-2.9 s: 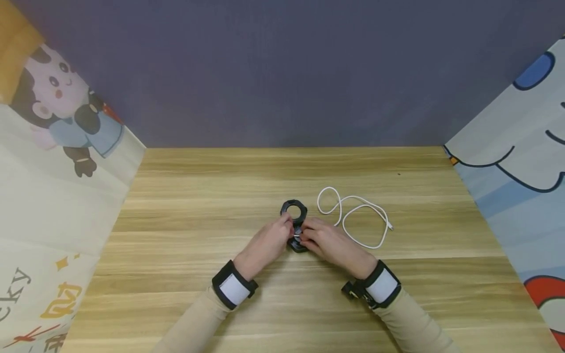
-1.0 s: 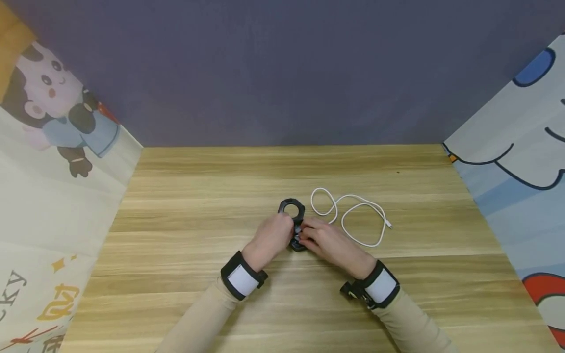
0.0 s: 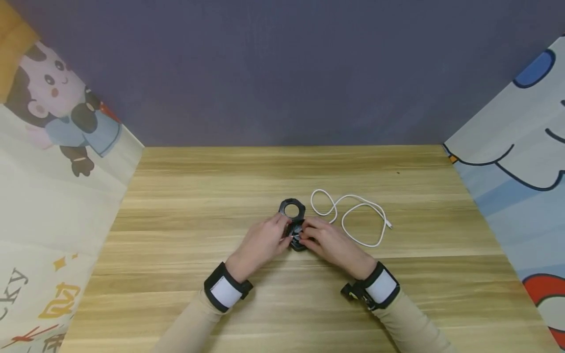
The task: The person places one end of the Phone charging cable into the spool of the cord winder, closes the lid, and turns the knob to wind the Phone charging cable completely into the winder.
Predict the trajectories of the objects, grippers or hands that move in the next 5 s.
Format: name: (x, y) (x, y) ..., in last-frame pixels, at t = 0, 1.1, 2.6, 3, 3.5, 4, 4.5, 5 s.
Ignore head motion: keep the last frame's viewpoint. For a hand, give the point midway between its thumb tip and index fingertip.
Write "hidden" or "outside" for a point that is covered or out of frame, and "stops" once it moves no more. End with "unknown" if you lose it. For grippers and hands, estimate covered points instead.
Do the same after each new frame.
right hand: (303, 244) (304, 245) (299, 208) (297, 204) (292, 203) (292, 202) (292, 197) (294, 194)

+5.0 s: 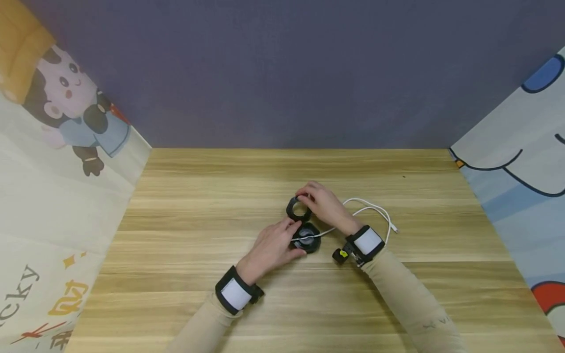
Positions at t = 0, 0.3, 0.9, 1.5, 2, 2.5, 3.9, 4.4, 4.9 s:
right hand: (299, 197) (300, 200) (304, 208) (307, 219) (308, 222) (309, 226) (309, 252) (308, 256) (308, 257)

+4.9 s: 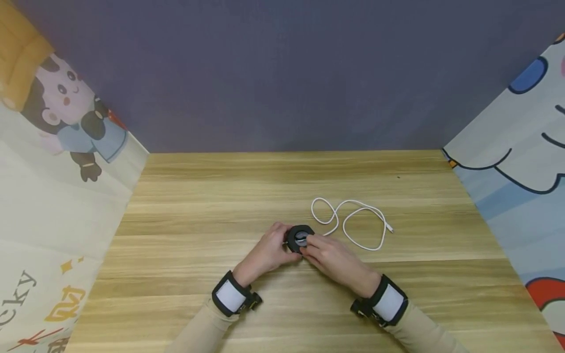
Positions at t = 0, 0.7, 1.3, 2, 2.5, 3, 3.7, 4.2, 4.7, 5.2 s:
right hand: (305, 258) (305, 257) (306, 259) (306, 259) (306, 259) (302, 245) (306, 242) stops

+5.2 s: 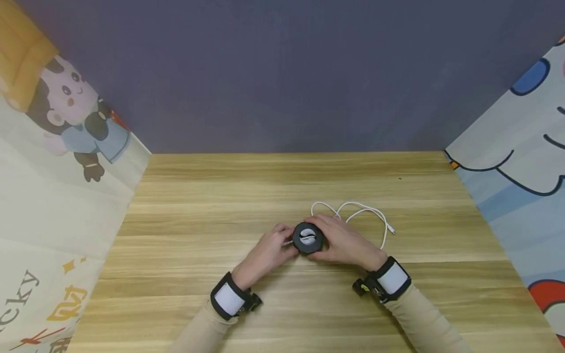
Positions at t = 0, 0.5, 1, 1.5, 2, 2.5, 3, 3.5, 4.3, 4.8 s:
black hexagonal cord winder: (307, 238) (309, 229) (311, 222) (312, 214) (314, 208) (314, 208) (317, 206) (336, 196) (356, 184) (356, 183)
white phone charging cable: (340, 209) (346, 207) (360, 210) (339, 221) (339, 221) (338, 220) (338, 219) (340, 226) (358, 215) (369, 222)
left hand: (302, 242) (300, 233) (299, 224) (299, 219) (297, 214) (296, 214) (294, 212) (272, 208) (255, 207) (252, 210)
right hand: (308, 241) (310, 232) (311, 224) (313, 216) (313, 210) (314, 209) (318, 208) (338, 197) (359, 186) (361, 184)

